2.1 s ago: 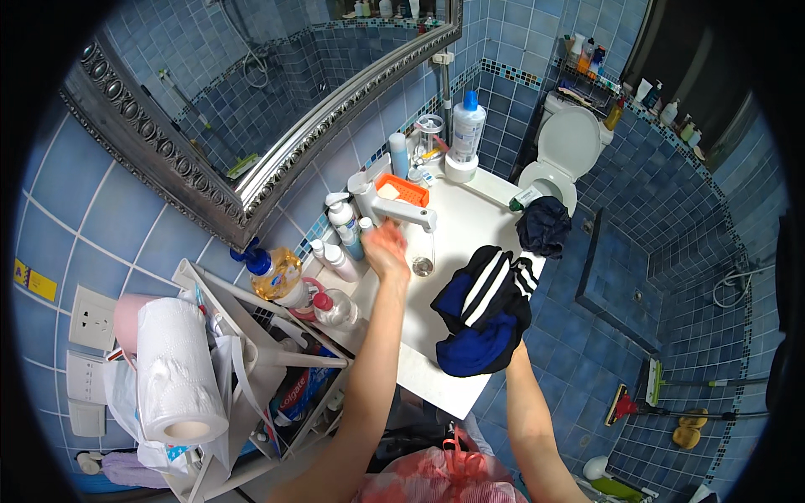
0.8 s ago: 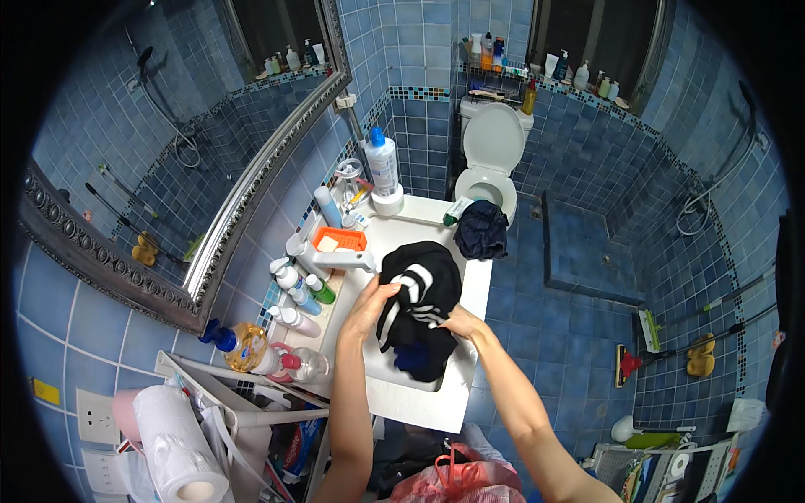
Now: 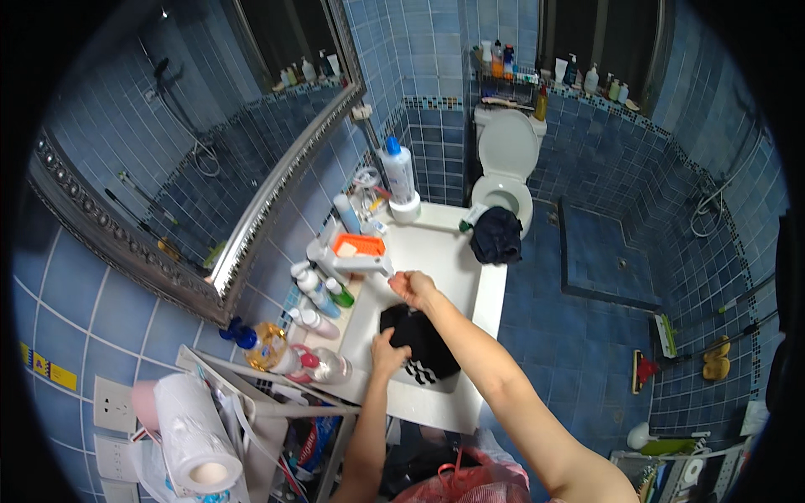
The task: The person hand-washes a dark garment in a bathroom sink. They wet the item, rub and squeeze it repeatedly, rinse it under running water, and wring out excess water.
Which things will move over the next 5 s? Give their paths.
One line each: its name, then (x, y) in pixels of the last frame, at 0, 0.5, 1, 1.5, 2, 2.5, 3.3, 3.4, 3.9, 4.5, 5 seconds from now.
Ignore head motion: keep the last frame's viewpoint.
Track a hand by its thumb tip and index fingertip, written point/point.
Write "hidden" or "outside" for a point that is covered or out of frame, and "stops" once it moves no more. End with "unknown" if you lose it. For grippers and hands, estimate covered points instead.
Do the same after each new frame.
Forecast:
black and blue garment with white stripes: (421, 342) (413, 348) (431, 342) (408, 318) (414, 309) (416, 312) (424, 326) (429, 325) (429, 336) (446, 332) (398, 227)
left hand: (408, 350)/(394, 329) (382, 281)/(381, 273) (426, 329)/(412, 303) (390, 310)/(381, 292) (381, 315)/(369, 298) (397, 310)/(405, 302) (394, 319)/(384, 306) (399, 330)/(383, 316) (386, 318)/(386, 300) (420, 341)/(413, 302) (351, 252)/(341, 237)
right hand: (405, 272)/(396, 274) (432, 265)/(428, 288) (454, 341)/(451, 310) (444, 299)/(447, 282) (437, 274)/(444, 266) (442, 329)/(430, 318) (451, 303)/(453, 291) (455, 303)/(461, 290) (460, 320)/(468, 289) (471, 314)/(466, 302) (478, 160)/(462, 148)

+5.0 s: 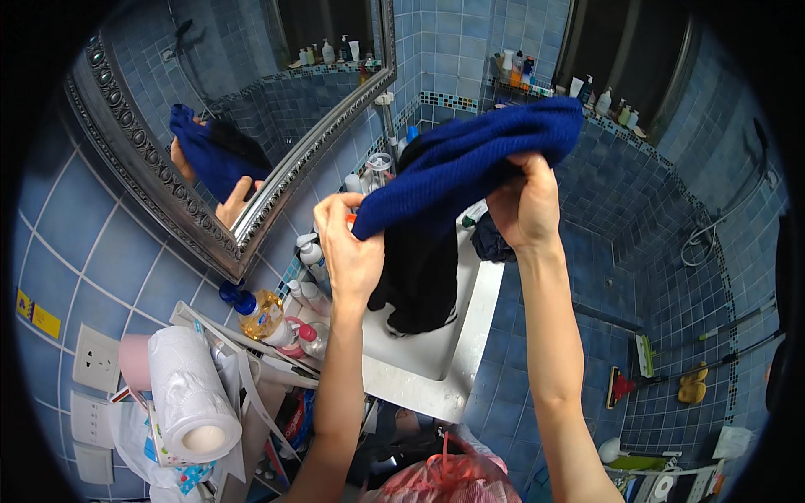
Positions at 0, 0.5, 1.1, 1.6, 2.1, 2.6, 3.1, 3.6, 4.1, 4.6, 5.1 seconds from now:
black and blue garment with white stripes: (430, 201) (437, 318) (425, 304) (431, 309) (430, 258) (442, 199) (420, 295) (410, 303) (420, 300) (396, 304) (397, 303)
left hand: (373, 222)/(366, 206) (429, 347)/(406, 308) (374, 291)/(361, 281) (415, 313)/(416, 298) (410, 311)/(369, 265) (408, 245)/(392, 223) (398, 312)/(367, 303) (401, 305)/(382, 287) (396, 277)/(389, 278) (411, 330)/(400, 307) (412, 334)/(401, 310)
right hand: (514, 152)/(501, 139) (480, 310)/(477, 298) (482, 303)/(490, 295) (440, 340)/(457, 292) (441, 215)/(445, 205) (510, 116)/(473, 114) (442, 239)/(433, 250) (437, 339)/(439, 330) (447, 330)/(447, 325) (426, 252)/(411, 247) (393, 262)/(390, 264)

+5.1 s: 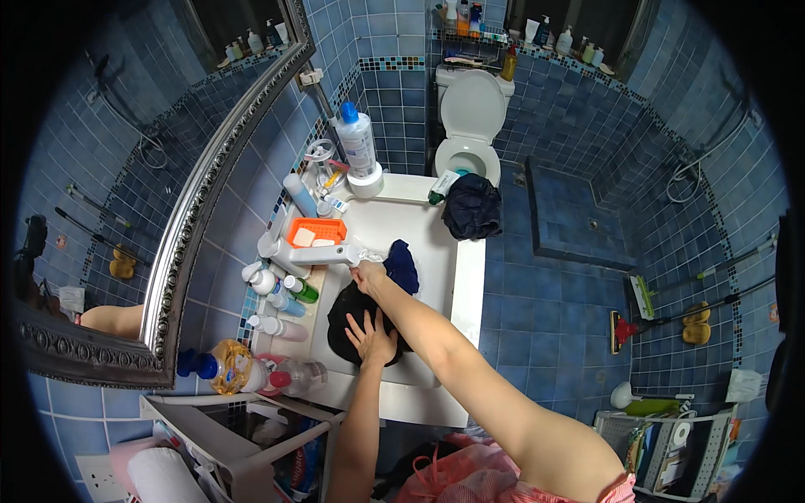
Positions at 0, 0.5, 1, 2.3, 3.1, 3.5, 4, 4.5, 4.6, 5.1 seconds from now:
black and blue garment with white stripes: (365, 312) (377, 323) (377, 319) (369, 307) stops
left hand: (390, 336)/(373, 312) (356, 257)/(360, 259) (380, 318)/(365, 302) (387, 336)/(379, 324) (385, 338)/(380, 325) unknown
right hand: (353, 260)/(350, 263) (424, 273)/(413, 287) (441, 304)/(437, 294) (406, 359)/(412, 362) stops

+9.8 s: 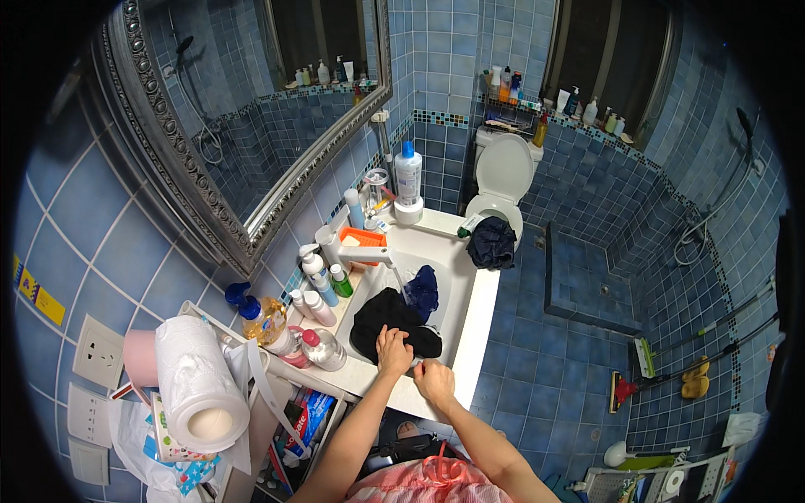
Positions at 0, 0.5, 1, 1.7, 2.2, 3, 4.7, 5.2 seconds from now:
right hand: (419, 365)/(425, 369) (418, 365)/(424, 369) (419, 365)/(425, 369) (419, 366)/(425, 371) (422, 367)/(428, 372) (425, 279)/(414, 280) (401, 312)/(405, 295) (403, 314)/(403, 304)

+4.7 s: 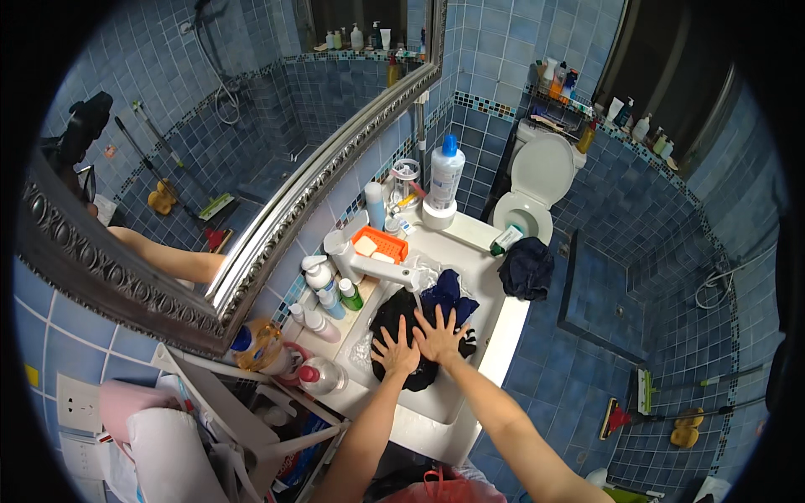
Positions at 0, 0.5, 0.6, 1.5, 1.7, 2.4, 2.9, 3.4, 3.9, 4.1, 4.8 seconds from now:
black and blue garment with white stripes: (421, 327) (418, 330) (422, 335) (428, 327) (420, 330) (435, 322) (441, 316) (461, 280) (430, 328) (423, 351) (412, 349)
left hand: (417, 336)/(399, 316) (403, 327)/(392, 310) (395, 291)/(391, 276) (427, 340)/(421, 318) (427, 372)/(420, 338) (418, 370)/(411, 353) (444, 318)/(426, 300) (424, 248)/(407, 220) (420, 337)/(391, 313) (413, 351)/(384, 320) (406, 327)/(391, 330)
right hand: (414, 329)/(420, 309) (416, 327)/(416, 314) (417, 329)/(418, 314) (435, 295)/(469, 274) (426, 305)/(453, 298) (480, 244)/(468, 243) (492, 244)/(474, 242) (520, 195)/(506, 193) (464, 276)/(462, 279) (447, 318)/(471, 305) (415, 307)/(425, 301)

